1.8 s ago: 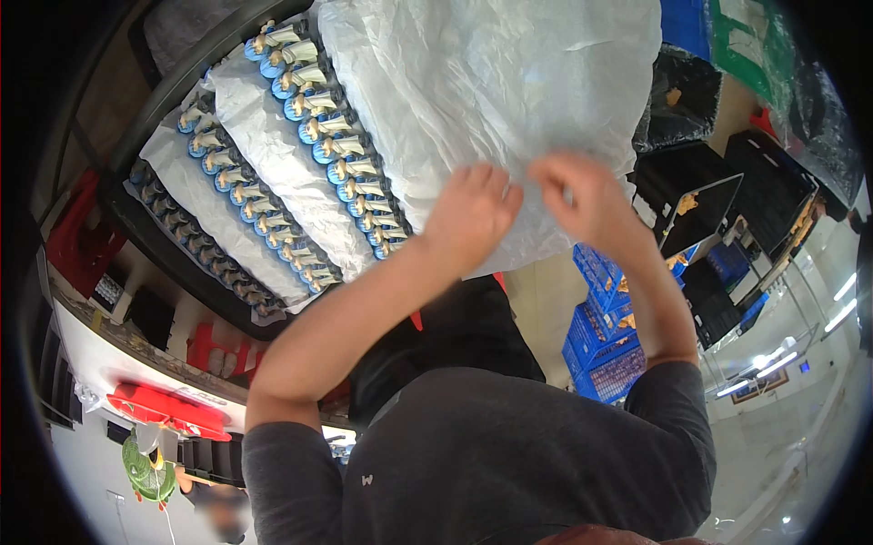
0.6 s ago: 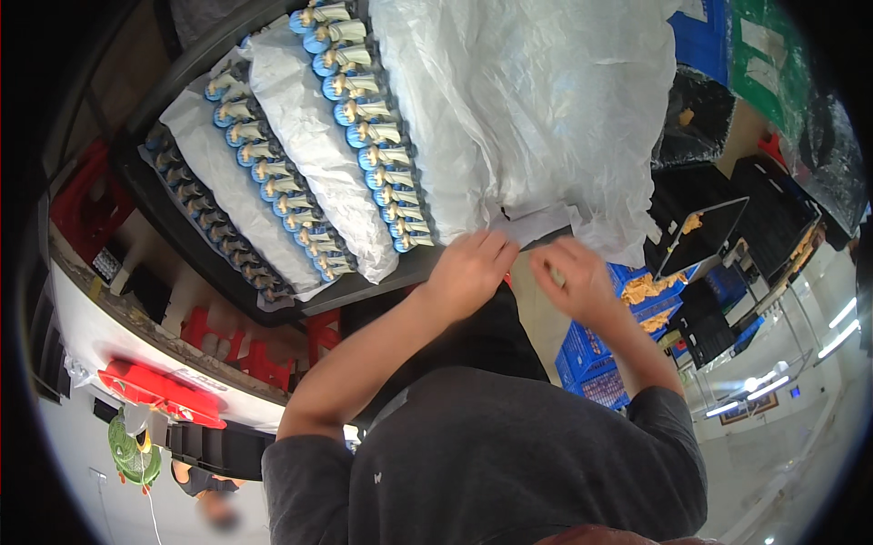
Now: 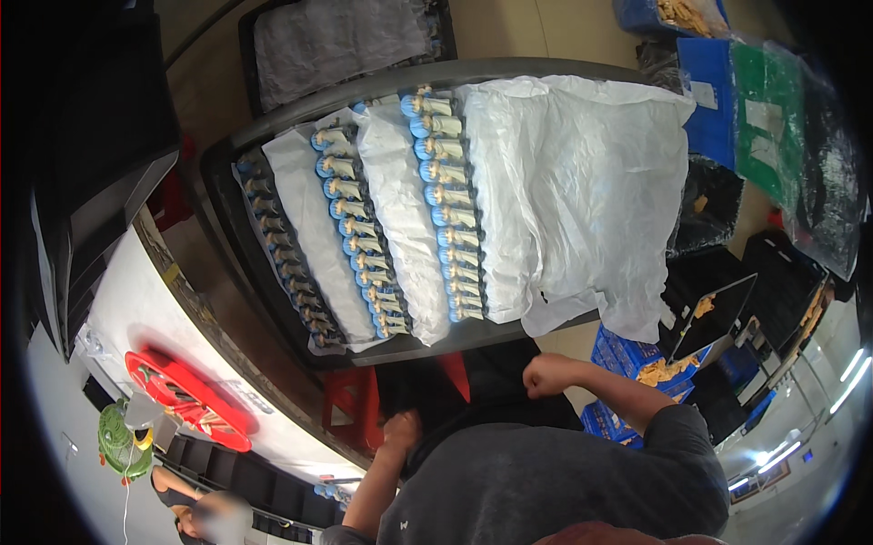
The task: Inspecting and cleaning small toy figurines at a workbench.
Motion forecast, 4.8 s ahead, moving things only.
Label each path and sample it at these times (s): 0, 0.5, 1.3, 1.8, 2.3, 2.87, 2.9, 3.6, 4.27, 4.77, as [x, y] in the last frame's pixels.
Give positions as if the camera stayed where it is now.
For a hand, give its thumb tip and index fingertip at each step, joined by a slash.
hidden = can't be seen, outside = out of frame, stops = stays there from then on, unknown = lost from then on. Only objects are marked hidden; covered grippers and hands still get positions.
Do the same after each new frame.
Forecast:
white tissue paper sheet: [600, 198] [600, 198] [607, 200] [615, 196] [611, 175] [597, 168] [597, 170] [610, 206] [598, 192] [598, 192]
left hand: [419, 428]/[415, 423] [433, 445]/[425, 437] [438, 451]/[435, 446] [449, 439]/[448, 435] [462, 420]/[462, 418] [458, 435]/[452, 431] [457, 437]/[449, 433] [455, 439]/[445, 435] [470, 435]/[460, 430] [448, 491]/[443, 496]
right hand: [533, 391]/[535, 386] [562, 163]/[557, 146] [526, 124]/[524, 93] [545, 108]/[533, 82] [545, 148]/[544, 127] [534, 191]/[532, 169] [531, 200]/[529, 179] [541, 272]/[551, 253] [496, 346]/[499, 320] [395, 501]/[391, 509]

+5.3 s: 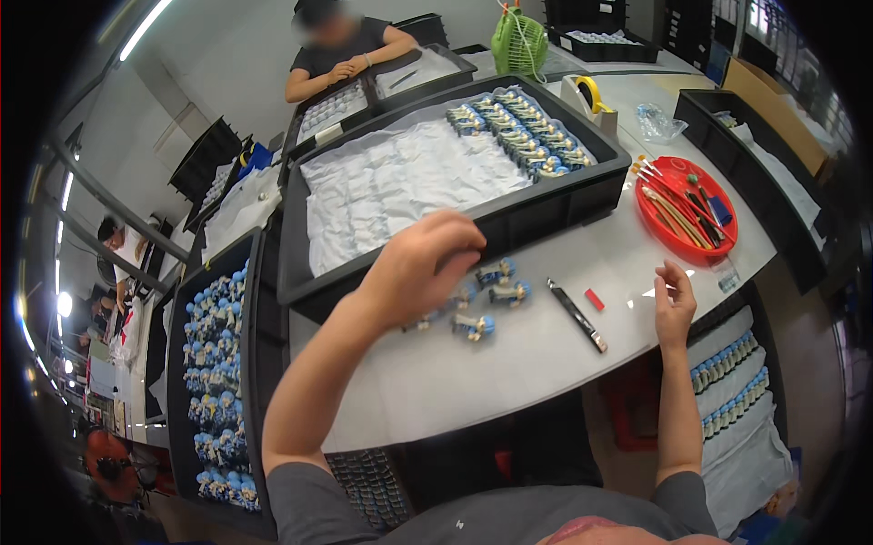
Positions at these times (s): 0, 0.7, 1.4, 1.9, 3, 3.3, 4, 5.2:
bunch of blue-haired figurines: [542, 162] [544, 172] [544, 142] [431, 366] [427, 345] stops
bunch of blue-haired figurines: [514, 142] [514, 142] [514, 142] [514, 142] [516, 142] [519, 146] [524, 336] [494, 317]
blue-haired toy figurine: hidden hidden hidden [437, 384] [443, 374] [443, 374] [443, 374] [481, 383]
left hand: [470, 252]/[477, 237] [552, 185]/[549, 160] [543, 167]/[534, 125] [427, 397]/[442, 356] [440, 414]/[430, 394] [435, 412]/[428, 395] [431, 401]/[426, 387] [490, 376]/[481, 353]
right hand: [658, 279]/[662, 263] [656, 287]/[658, 277] [656, 286]/[656, 279] [658, 283]/[658, 274] [532, 149]/[507, 132] [533, 153]/[508, 141] [538, 348]/[511, 342] [577, 345]/[579, 329]

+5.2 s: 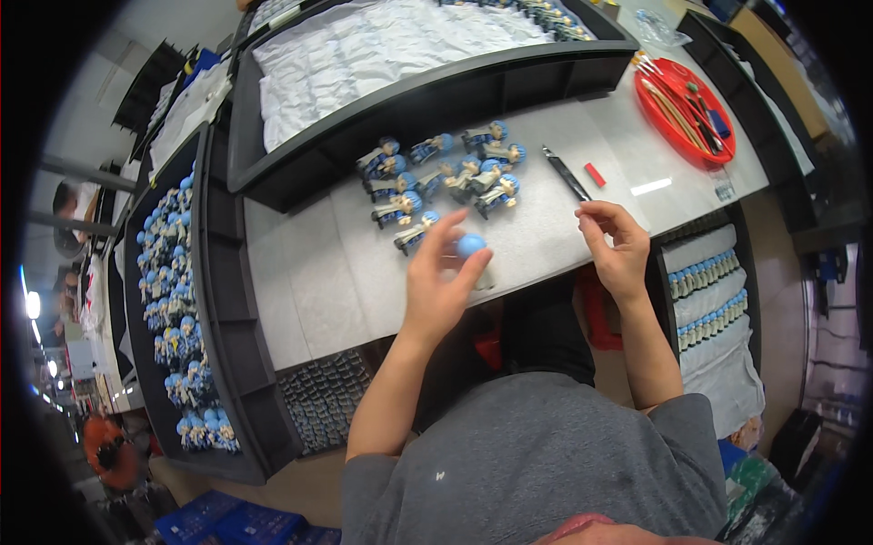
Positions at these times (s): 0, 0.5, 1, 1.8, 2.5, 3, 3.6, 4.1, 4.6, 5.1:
blue-haired toy figurine: [475, 259] [483, 245] [482, 230] [491, 234] [505, 246] [511, 251] stops
small red eraser: [595, 174] [595, 174] [595, 174] [595, 174] [600, 182] [535, 233] [524, 240] hidden hidden hidden
left hand: [485, 251]/[472, 224] [479, 229]/[482, 216] [459, 225]/[464, 208] [489, 248]/[480, 219] [508, 265]/[499, 235] [514, 274]/[506, 247] stops
right hand: [581, 221]/[584, 203] [493, 281]/[493, 243] [515, 230]/[497, 218] [526, 236]/[537, 199] [588, 181]/[587, 172] [536, 234]/[535, 221] [531, 236]/[529, 231] stops

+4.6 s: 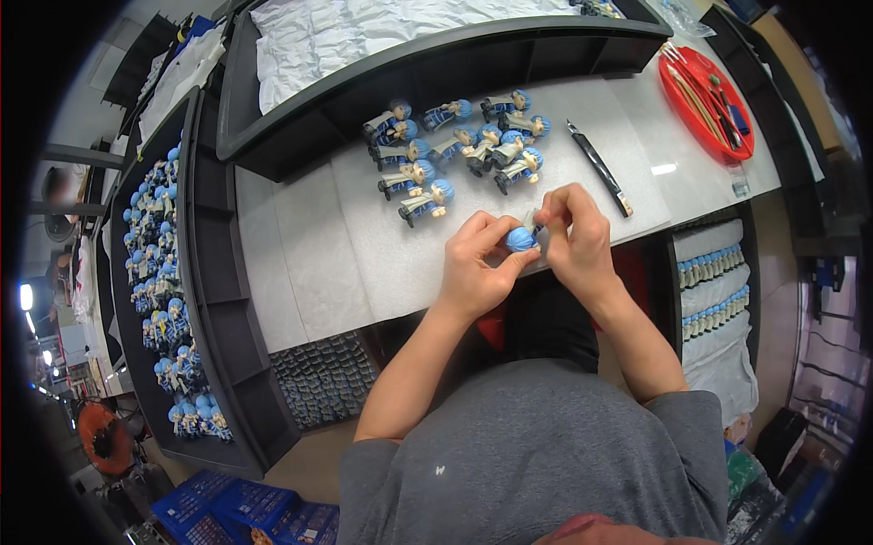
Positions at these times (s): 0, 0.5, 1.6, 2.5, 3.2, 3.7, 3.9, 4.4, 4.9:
blue-haired toy figurine: [525, 233] [525, 234] [527, 236] [531, 229] [529, 227] [522, 224] [498, 230] [729, 325] [673, 382]
right hand: [551, 211]/[553, 209] [552, 211]/[554, 209] [553, 211]/[556, 210] [572, 178]/[581, 176] [578, 177]/[586, 169] [575, 223]/[573, 199] [533, 257]/[532, 238] [718, 333]/[734, 319] [669, 388]/[676, 376]

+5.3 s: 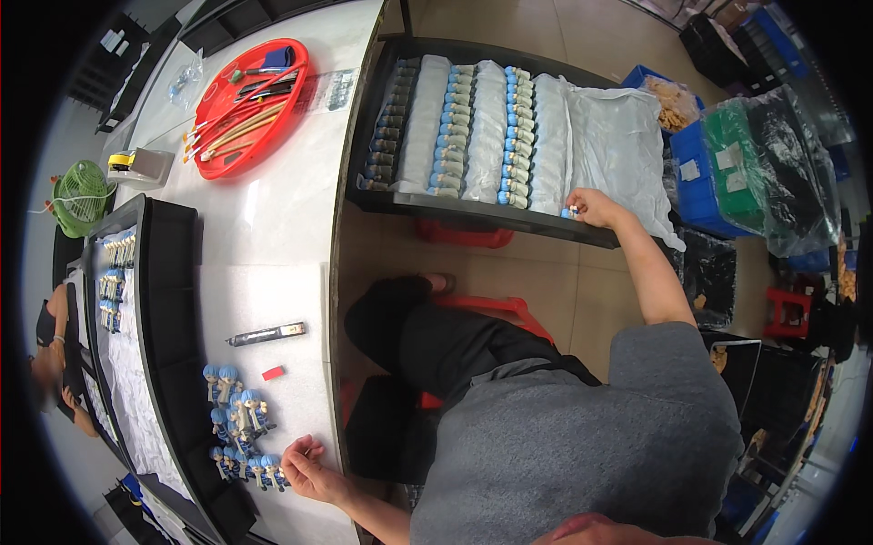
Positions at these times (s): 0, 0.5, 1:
left hand: [288, 454]/[299, 444] [292, 450]/[302, 440] [298, 439]/[303, 431]
right hand: [577, 220]/[569, 207] [580, 218]/[574, 201] [346, 308]/[324, 305]

